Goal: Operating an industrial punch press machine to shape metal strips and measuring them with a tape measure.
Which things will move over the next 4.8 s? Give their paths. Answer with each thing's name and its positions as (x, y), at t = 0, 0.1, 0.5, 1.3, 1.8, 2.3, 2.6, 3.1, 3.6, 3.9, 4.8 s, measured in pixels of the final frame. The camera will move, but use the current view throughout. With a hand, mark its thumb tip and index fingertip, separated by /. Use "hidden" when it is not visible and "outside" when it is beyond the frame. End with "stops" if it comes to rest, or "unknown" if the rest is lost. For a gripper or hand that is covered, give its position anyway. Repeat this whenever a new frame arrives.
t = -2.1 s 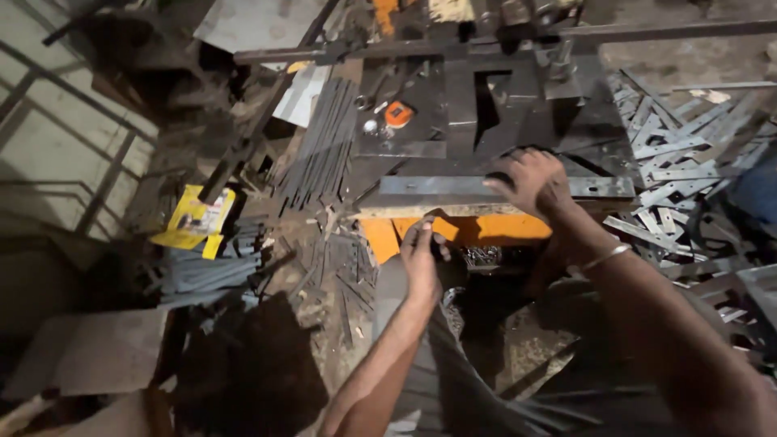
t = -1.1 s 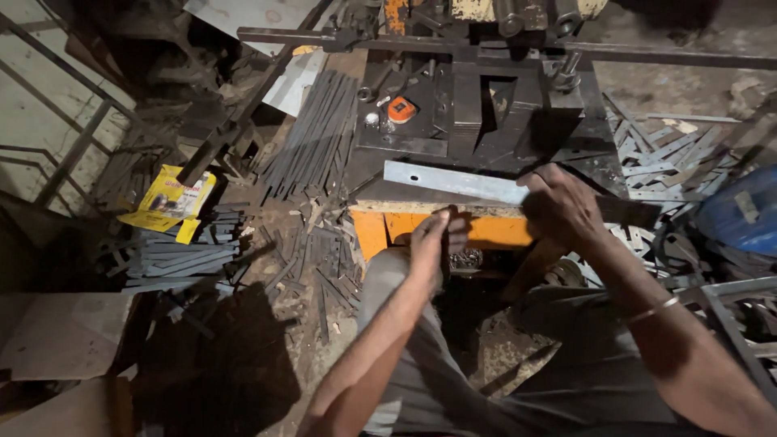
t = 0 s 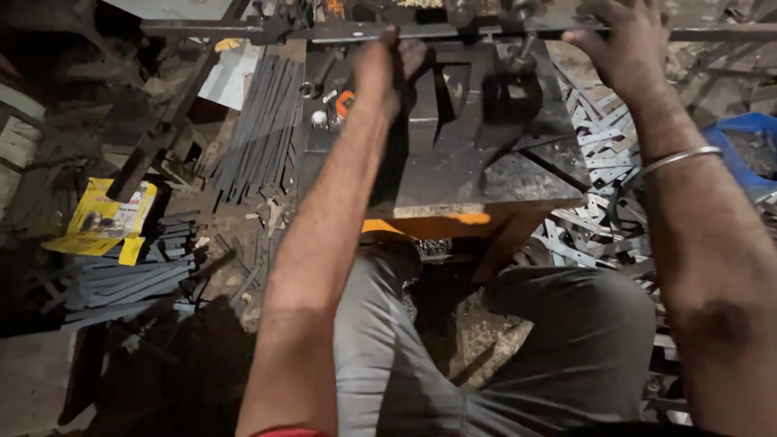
flat metal strip with holes: (467, 30) (469, 36) (467, 44) (474, 33) (469, 38) (465, 38) (464, 35) (465, 33) (462, 37) (458, 39) (446, 41)
left hand: (391, 29)/(404, 29) (395, 35)/(405, 36) (396, 38)/(397, 49) (399, 35)/(396, 42) (400, 39)/(398, 49) (394, 41)/(390, 44) (391, 37)/(389, 39) (391, 37)/(394, 44) (393, 36)/(388, 43) (387, 39)/(384, 45) (381, 37)/(375, 43)
right hand: (567, 47)/(585, 23) (564, 54)/(579, 28) (563, 63)/(576, 37) (572, 51)/(587, 35) (571, 57)/(585, 37) (560, 54)/(576, 31) (570, 60)/(579, 36) (558, 50)/(572, 30) (549, 53)/(566, 35) (548, 52)/(560, 30) (548, 50)/(558, 34)

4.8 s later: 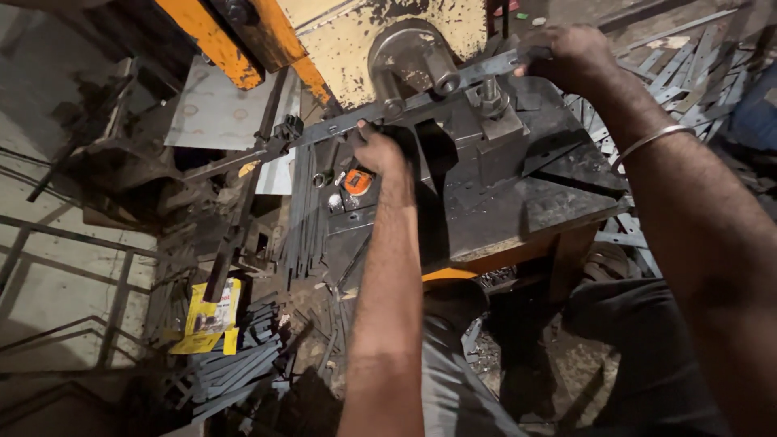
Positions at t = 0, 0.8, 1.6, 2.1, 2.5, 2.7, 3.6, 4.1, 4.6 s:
flat metal strip with holes: (419, 100) (436, 89) (428, 95) (425, 98) (425, 101) (417, 99) (423, 92) (415, 98) (415, 93)
left hand: (360, 120)/(360, 123) (367, 117)/(368, 118) (366, 120)/(363, 123) (362, 121)/(363, 123) (354, 128)/(354, 125) (353, 130)/(358, 128) (357, 117)/(355, 124) (351, 119)/(351, 123) (300, 133)/(318, 132)
right hand: (520, 71)/(528, 51) (535, 65)/(545, 41) (526, 71)/(539, 48) (517, 73)/(527, 43) (524, 51)/(525, 38) (518, 66)/(519, 50) (543, 115)/(562, 75) (512, 172)/(535, 137) (501, 177)/(526, 142)

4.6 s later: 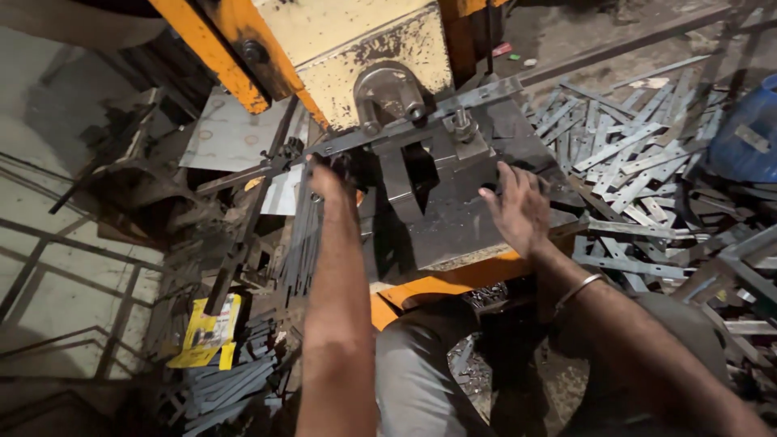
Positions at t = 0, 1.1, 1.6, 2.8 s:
flat metal strip with holes: (409, 121) (399, 128) (456, 104) (370, 140)
left hand: (307, 154)/(324, 153) (307, 162)/(306, 166) (387, 158)/(377, 145) (375, 147)/(366, 150)

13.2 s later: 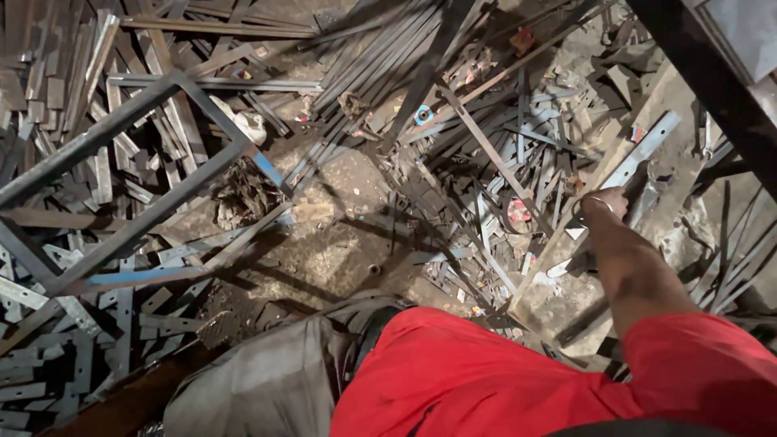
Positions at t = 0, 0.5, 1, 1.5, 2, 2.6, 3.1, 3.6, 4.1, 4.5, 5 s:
flat metal strip with slots: (622, 176) (613, 193) (464, 184) outside outside outside outside outside outside outside outside
right hand: (594, 193)/(616, 194) (581, 197)/(608, 209) (437, 208)/(440, 213) (270, 427)/(283, 421) outside outside outside outside outside outside outside

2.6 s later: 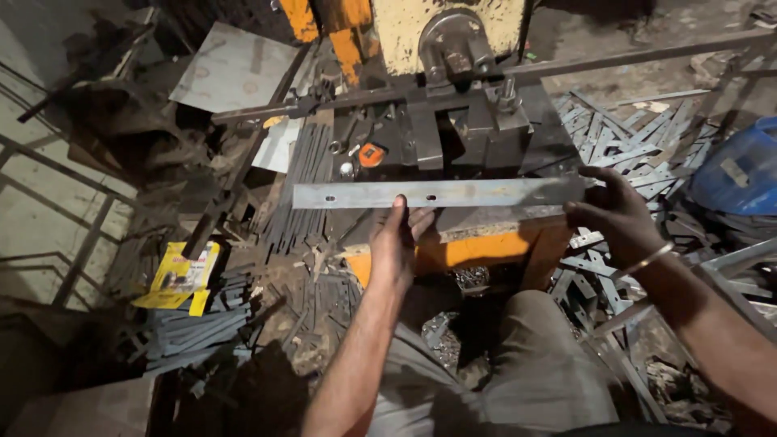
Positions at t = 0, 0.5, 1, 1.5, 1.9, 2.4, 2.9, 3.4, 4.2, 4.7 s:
flat metal strip with slots: (437, 194) (440, 99) (441, 95) (444, 86) (447, 89) (451, 91) (443, 94) stops
left hand: (396, 200)/(404, 195) (382, 108)/(390, 105) (381, 103)/(388, 106) (392, 93)/(399, 100) (393, 93)/(398, 98) (393, 96)/(398, 106) (386, 98)/(392, 103) stops
right hand: (571, 207)/(574, 179) (567, 87)/(572, 65) (553, 80)/(549, 66) (543, 83)/(551, 80) (546, 84)/(554, 85) (550, 82)/(556, 80) (538, 85)/(543, 76) (541, 84)/(545, 80) (534, 82)/(543, 75) (532, 79)/(540, 71)

